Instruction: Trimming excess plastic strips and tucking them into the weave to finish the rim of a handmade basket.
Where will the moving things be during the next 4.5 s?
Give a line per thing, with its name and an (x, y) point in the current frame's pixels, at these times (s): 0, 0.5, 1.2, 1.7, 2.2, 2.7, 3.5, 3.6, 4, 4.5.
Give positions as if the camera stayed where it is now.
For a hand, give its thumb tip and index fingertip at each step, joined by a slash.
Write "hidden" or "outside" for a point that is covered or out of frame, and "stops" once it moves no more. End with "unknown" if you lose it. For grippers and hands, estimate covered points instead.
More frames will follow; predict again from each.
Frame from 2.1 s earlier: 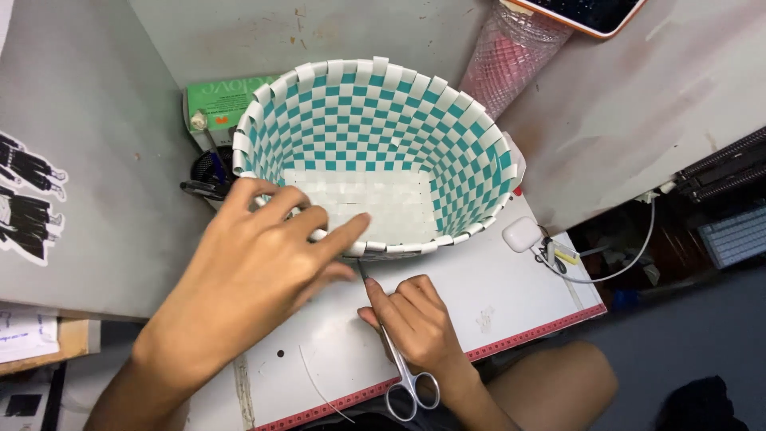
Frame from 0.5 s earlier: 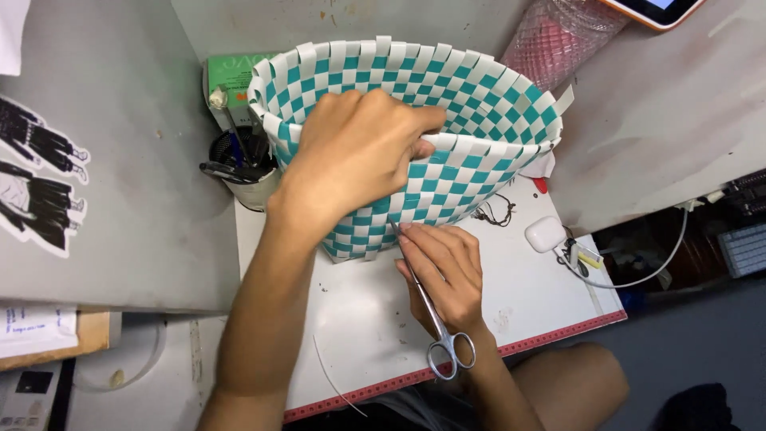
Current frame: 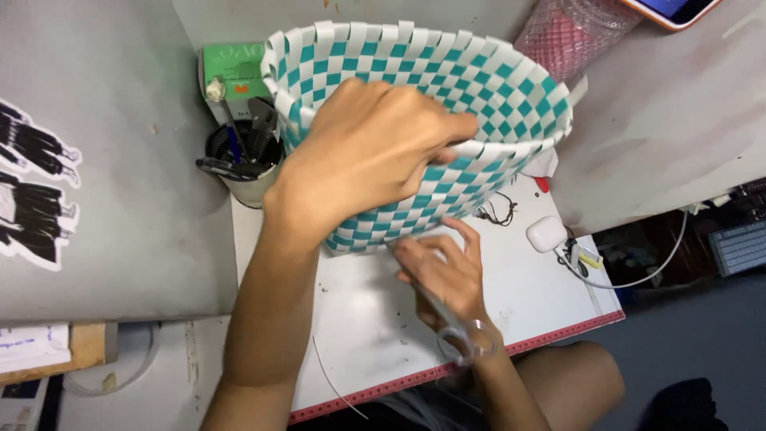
teal and white woven basket: (414, 132) (427, 140) (435, 143) (434, 146) (438, 144) (441, 149) (435, 147) (435, 146) (442, 142) (443, 150)
silver metal scissors: (443, 311) (477, 318) (474, 326) (461, 324) (478, 319) (471, 341) (521, 318) (522, 318) (533, 319) (493, 364)
left hand: (432, 141)/(427, 155) (441, 159)/(428, 156) (448, 164)/(433, 159) (462, 162)/(435, 153) (452, 166)/(443, 165) (468, 175)/(450, 165) (485, 182)/(454, 172) (481, 184)/(451, 180) (460, 180)/(450, 190) (471, 187)/(473, 184)
right hand: (406, 259)/(405, 256) (442, 259)/(437, 243) (444, 268)/(443, 254) (428, 267)/(426, 248) (430, 239)/(425, 237) (426, 275)/(440, 258) (486, 246)/(475, 235) (487, 245)/(474, 236) (497, 236)/(475, 235) (458, 281)/(453, 263)

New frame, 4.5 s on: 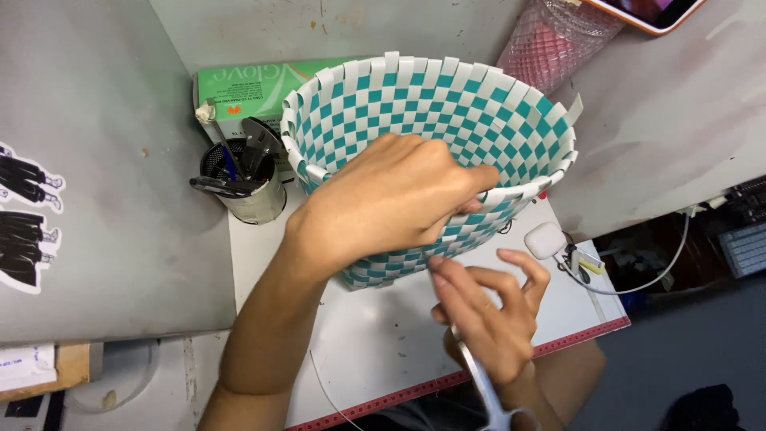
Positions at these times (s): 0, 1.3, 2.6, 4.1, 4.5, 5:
teal and white woven basket: (427, 162) (439, 171) (438, 171) (459, 164) (452, 166) (443, 157)
silver metal scissors: (478, 374) (424, 381) (403, 376) (443, 364) (445, 358) (481, 367)
left hand: (457, 197)/(458, 194) (433, 212)/(479, 204) (455, 213)/(490, 222) (437, 237)/(445, 249) (428, 242)/(436, 250) (472, 198)/(440, 211)
right hand: (442, 291)/(438, 272) (402, 304)/(403, 288) (411, 289)/(405, 300) (432, 288)/(428, 304) (430, 288)/(428, 301) (463, 305)/(455, 282)

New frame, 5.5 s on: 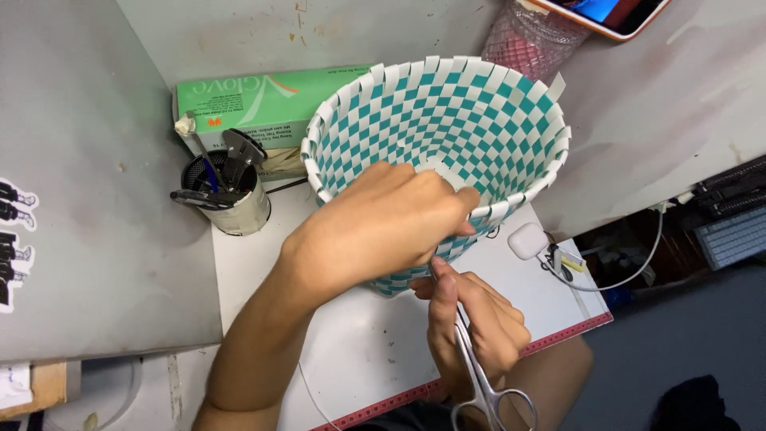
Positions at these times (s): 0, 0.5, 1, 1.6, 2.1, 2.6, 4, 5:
teal and white woven basket: (433, 165) (439, 170) (435, 163) (430, 165) (426, 165) (429, 166) (439, 166) (430, 183)
silver metal scissors: (469, 357) (470, 353) (468, 347) (474, 354) (470, 365) (449, 359) (474, 359) (492, 380)
left hand: (419, 238)/(447, 220) (444, 229)/(448, 221) (461, 225)/(417, 220) (457, 235)/(429, 221) (456, 235)/(424, 226) (446, 227)/(427, 231) (429, 248)/(385, 245) (408, 241)/(365, 252)
right hand: (447, 279)/(434, 264) (452, 267)/(439, 277) (448, 281)/(435, 267) (455, 281)/(443, 263) (449, 285)/(437, 274) (435, 295)/(430, 272) (463, 318)/(450, 290) (455, 322)/(453, 349)

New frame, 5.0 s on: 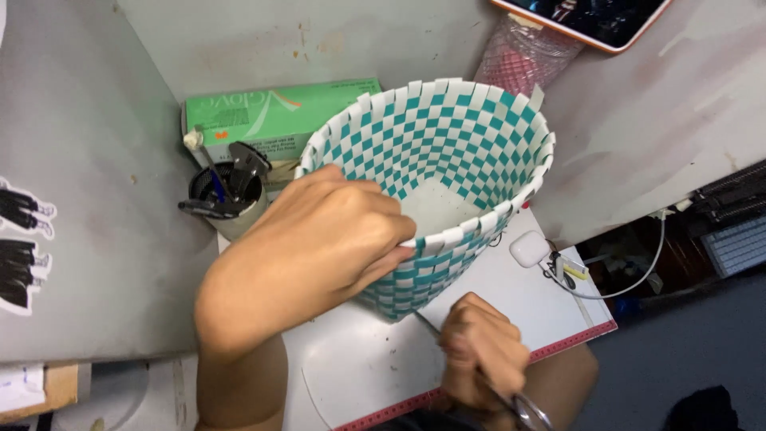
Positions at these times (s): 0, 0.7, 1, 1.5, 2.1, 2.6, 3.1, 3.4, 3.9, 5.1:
silver metal scissors: (488, 381) (435, 313) (439, 323) stops
left hand: (405, 245)/(363, 257) (406, 256)/(381, 263) (399, 250)/(383, 261) (372, 241)/(392, 253) (405, 252)/(398, 252) (382, 243)/(388, 258) (366, 258)/(386, 266) (364, 257)/(386, 268) (364, 256)/(386, 268) (384, 263)/(392, 276)
right hand: (452, 323)/(451, 350) (416, 320)/(453, 316) (448, 299)/(459, 282) (425, 250)/(423, 261) (421, 235)/(421, 229) (403, 254)/(422, 246) (411, 255)/(427, 272) (418, 251)/(426, 274) (432, 257)/(418, 259) (423, 259)/(431, 260)

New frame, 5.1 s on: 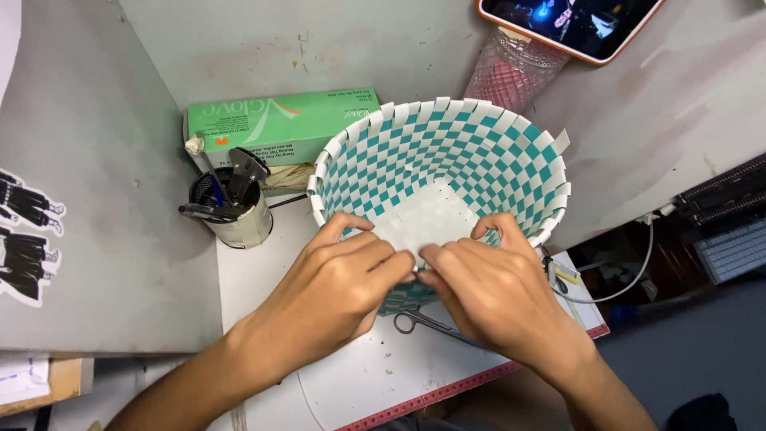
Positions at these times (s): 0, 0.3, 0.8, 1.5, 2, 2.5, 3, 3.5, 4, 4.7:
left hand: (386, 266)/(394, 279) (358, 281)/(391, 286) (359, 281)/(387, 285) (399, 273)/(389, 271) (409, 256)/(391, 259) (408, 243)/(382, 253) (415, 247)/(378, 260) (359, 258)/(374, 270) (352, 265)/(376, 274) (398, 253)/(400, 274)
right hand: (424, 262)/(431, 263) (439, 264)/(436, 281) (419, 271)/(441, 288) (435, 260)/(440, 281) (450, 243)/(447, 266) (440, 244)/(447, 265) (445, 244)/(446, 268) (439, 247)/(440, 269) (424, 258)/(424, 270) (456, 262)/(451, 289)

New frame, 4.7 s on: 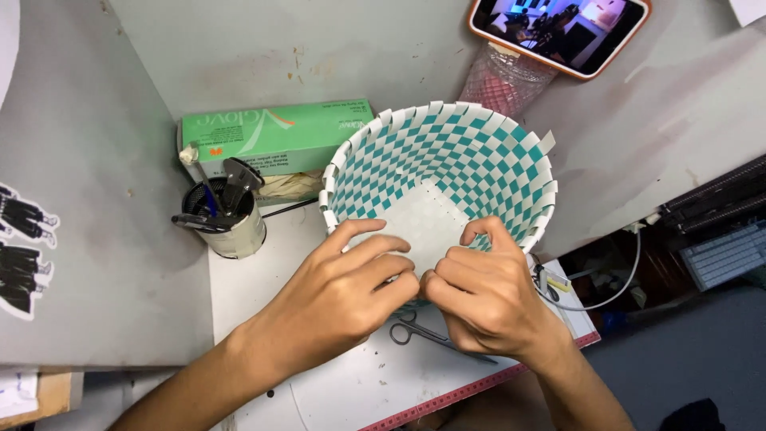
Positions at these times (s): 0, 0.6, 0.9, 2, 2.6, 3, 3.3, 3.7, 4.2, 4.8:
left hand: (396, 261)/(398, 282) (378, 273)/(403, 283) (380, 277)/(408, 287) (375, 249)/(387, 282) (362, 258)/(386, 270) (368, 256)/(387, 267) (365, 264)/(388, 273) (373, 258)/(382, 276) (364, 272)/(403, 273) (385, 255)/(387, 252)
right hand: (453, 270)/(449, 297) (439, 276)/(455, 301) (435, 282)/(463, 308) (431, 274)/(458, 285) (426, 269)/(430, 266) (419, 268)/(426, 264) (421, 274)/(427, 268) (402, 270)/(425, 276) (413, 273)/(428, 278) (411, 275)/(426, 278)

